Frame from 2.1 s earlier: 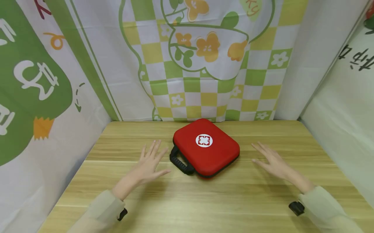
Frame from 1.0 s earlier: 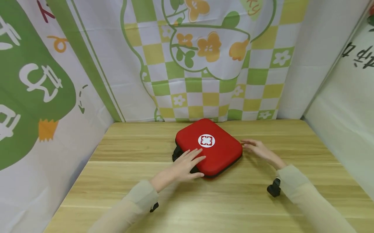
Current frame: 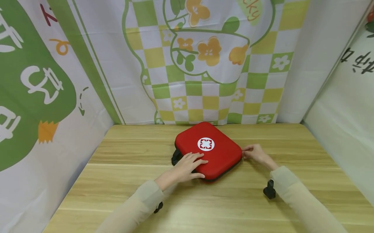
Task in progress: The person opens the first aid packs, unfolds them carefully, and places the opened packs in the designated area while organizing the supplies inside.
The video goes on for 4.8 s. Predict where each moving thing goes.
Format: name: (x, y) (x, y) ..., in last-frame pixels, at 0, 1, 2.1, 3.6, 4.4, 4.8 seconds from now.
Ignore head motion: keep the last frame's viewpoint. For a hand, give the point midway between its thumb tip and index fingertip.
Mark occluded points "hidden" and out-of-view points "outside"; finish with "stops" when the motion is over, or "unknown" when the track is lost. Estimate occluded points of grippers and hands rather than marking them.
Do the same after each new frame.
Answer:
left hand: (208, 169) (212, 169) (223, 170) (193, 162) (193, 172) (193, 172)
right hand: (244, 151) (242, 168) (238, 180) (244, 165) (244, 160) (244, 164)

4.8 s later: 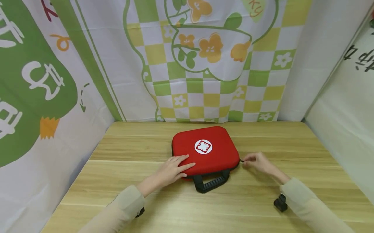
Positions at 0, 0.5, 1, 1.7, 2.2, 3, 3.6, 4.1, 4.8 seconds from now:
red zippered first aid case: (205, 153) (205, 153) (206, 152) (207, 151) (208, 151) (207, 154) (205, 157) (204, 159) (204, 160)
left hand: (193, 169) (194, 169) (195, 169) (200, 168) (203, 168) (206, 174) (215, 181) (220, 183) (204, 182)
right hand: (245, 162) (243, 169) (234, 174) (229, 174) (230, 174) (236, 169) (239, 159) (236, 153) (235, 151)

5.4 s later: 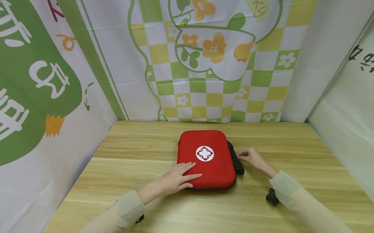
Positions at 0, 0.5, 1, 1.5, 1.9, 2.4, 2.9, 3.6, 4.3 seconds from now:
red zippered first aid case: (206, 160) (206, 160) (207, 158) (207, 158) (207, 158) (208, 158) (206, 161) (200, 166) (200, 166)
right hand: (239, 157) (243, 168) (243, 175) (241, 184) (238, 186) (243, 180) (247, 168) (240, 153) (239, 157)

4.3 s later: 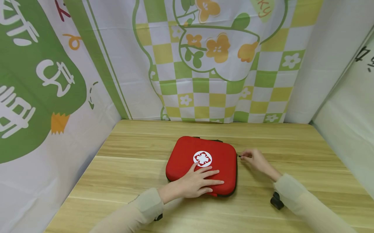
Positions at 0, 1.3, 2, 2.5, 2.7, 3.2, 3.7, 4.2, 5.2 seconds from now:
red zippered first aid case: (202, 166) (202, 161) (202, 161) (203, 161) (202, 161) (202, 161) (203, 161) (202, 161) (208, 158)
left hand: (219, 185) (222, 178) (221, 178) (220, 178) (217, 179) (203, 178) (194, 178) (194, 175) (190, 161)
right hand: (242, 157) (238, 189) (228, 192) (234, 190) (238, 181) (238, 157) (232, 142) (229, 142) (238, 150)

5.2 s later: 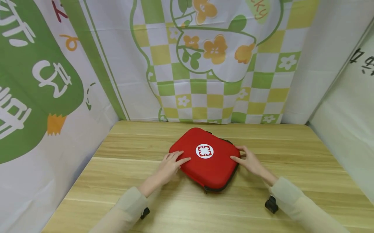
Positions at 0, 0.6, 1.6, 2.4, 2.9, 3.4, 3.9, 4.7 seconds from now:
red zippered first aid case: (205, 159) (208, 159) (208, 159) (215, 160) (215, 161) (216, 161) (215, 160) (215, 156)
left hand: (188, 162) (188, 154) (193, 163) (198, 157) (199, 155) (199, 159) (200, 165) (204, 165)
right hand: (236, 151) (239, 159) (231, 148) (237, 157) (238, 162) (239, 162) (240, 158) (235, 146)

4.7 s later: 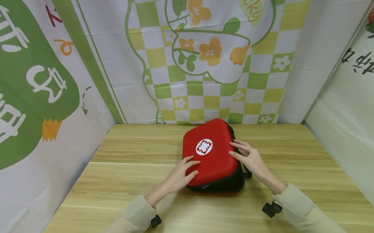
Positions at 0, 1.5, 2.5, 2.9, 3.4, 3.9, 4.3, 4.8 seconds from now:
red zippered first aid case: (212, 157) (209, 156) (206, 159) (201, 159) (194, 159) (190, 159) (189, 160) (195, 161)
left hand: (201, 167) (212, 157) (191, 152) (174, 148) (156, 143) (143, 145) (139, 153) (144, 160)
right hand: (232, 147) (213, 140) (227, 147) (234, 154) (240, 160) (242, 164) (243, 166) (252, 167)

